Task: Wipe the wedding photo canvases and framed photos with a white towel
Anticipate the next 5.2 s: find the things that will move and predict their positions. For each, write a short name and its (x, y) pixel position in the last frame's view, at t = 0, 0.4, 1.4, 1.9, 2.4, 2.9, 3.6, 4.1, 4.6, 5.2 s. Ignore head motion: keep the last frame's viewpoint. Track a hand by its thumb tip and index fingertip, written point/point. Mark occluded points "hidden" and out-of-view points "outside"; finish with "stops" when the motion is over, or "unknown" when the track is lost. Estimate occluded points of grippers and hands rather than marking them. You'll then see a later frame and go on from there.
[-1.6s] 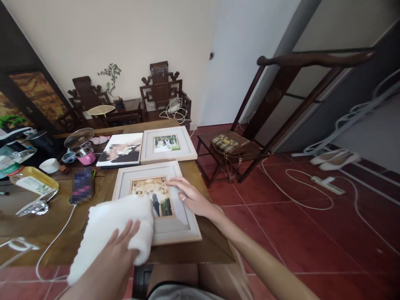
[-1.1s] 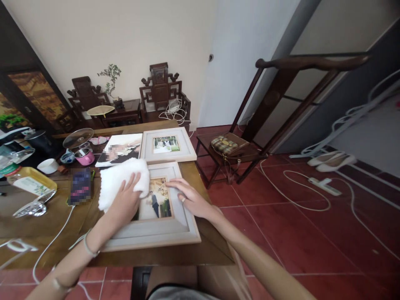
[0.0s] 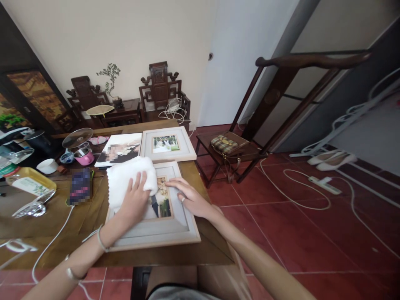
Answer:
white towel: (131, 181) (138, 241) (144, 227) (151, 192) (148, 214) (162, 172) (114, 181) (133, 200) (154, 222) (109, 210)
left hand: (142, 199)/(149, 193) (148, 289)/(160, 275) (163, 262)/(170, 248) (166, 211)/(171, 206) (144, 230)/(145, 236) (162, 187)/(169, 185) (123, 193)/(128, 196) unknown
right hand: (175, 193)/(164, 185) (176, 194)/(164, 185) (177, 193)/(165, 182) (174, 191)/(166, 175) (171, 193)/(162, 184) (172, 192)/(162, 187) (177, 193)/(165, 185) stops

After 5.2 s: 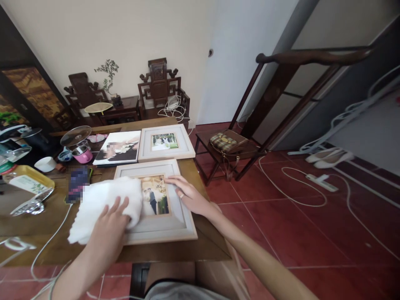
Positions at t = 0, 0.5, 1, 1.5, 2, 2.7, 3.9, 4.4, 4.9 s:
white towel: (107, 208) (117, 178) (120, 205) (128, 194) (137, 189) (142, 204) (133, 177) (135, 176) (134, 219)
left hand: (113, 227)/(127, 226) (124, 197)/(132, 198) (124, 229)/(138, 227) (138, 215)/(147, 215) (148, 207)/(155, 203) (157, 222)/(165, 215) (146, 191)/(151, 183) (137, 192)/(149, 190) (129, 247)/(148, 243)
right hand: (177, 189)/(164, 182) (176, 190)/(164, 182) (178, 189)/(164, 181) (175, 190)/(163, 182) (175, 190)/(163, 183) (173, 187)/(163, 178) (172, 193)/(161, 194) stops

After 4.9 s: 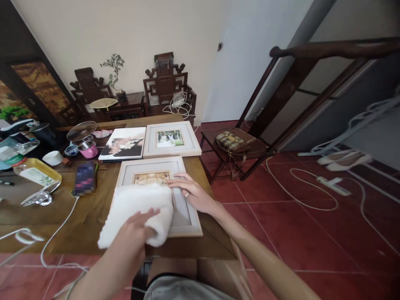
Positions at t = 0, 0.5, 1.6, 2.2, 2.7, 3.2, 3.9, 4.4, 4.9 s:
white towel: (139, 213) (125, 169) (124, 173) (128, 189) (153, 195) (148, 187) (131, 169) (116, 187) (135, 199)
left hand: (134, 241)/(153, 238) (127, 188)/(138, 185) (126, 191)/(139, 187) (132, 211)/(147, 200) (158, 222)/(170, 216) (148, 201)/(162, 190) (130, 187)/(142, 187) (103, 211)/(104, 217) (138, 225)/(149, 225)
right hand: (178, 189)/(167, 189) (180, 189)/(167, 185) (180, 189)/(167, 184) (179, 188)/(168, 184) (179, 183)/(173, 169) (177, 185)/(171, 173) (180, 187)/(169, 185) (179, 188)/(168, 184) (180, 184)/(170, 175)

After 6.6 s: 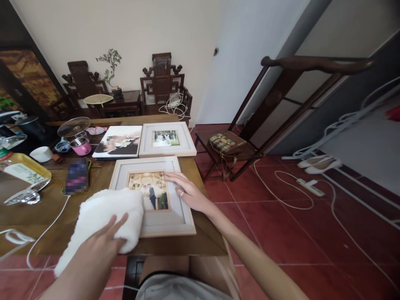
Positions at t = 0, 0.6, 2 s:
white towel: (118, 179) (121, 187) (143, 214)
right hand: (174, 187)/(163, 180) (174, 187)/(163, 179) (172, 186)/(167, 172)

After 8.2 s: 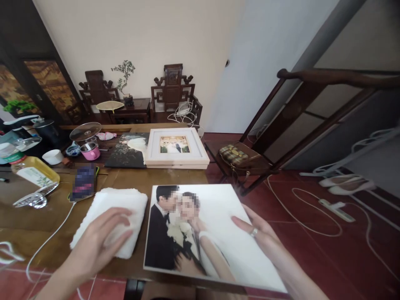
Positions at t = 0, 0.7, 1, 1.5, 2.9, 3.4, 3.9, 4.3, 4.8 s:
white towel: (112, 220) (110, 217) (107, 205) (114, 195) (122, 234) (120, 192) (124, 228) (130, 186) (129, 239)
white wedding portrait canvas: (203, 233) (190, 229) (167, 218) (159, 216) (159, 210) stops
left hand: (127, 228)/(130, 223) (116, 237)/(118, 243) (111, 215)/(117, 211) (119, 205)/(129, 202) (123, 257)/(143, 242) (131, 210)/(136, 209) (128, 251)/(141, 252) (141, 200)/(148, 201) (136, 270)/(141, 282)
right hand: (232, 213)/(226, 199) (216, 214)/(214, 202) (193, 207)/(197, 189) (182, 206)/(176, 200) (175, 210)/(174, 199) stops

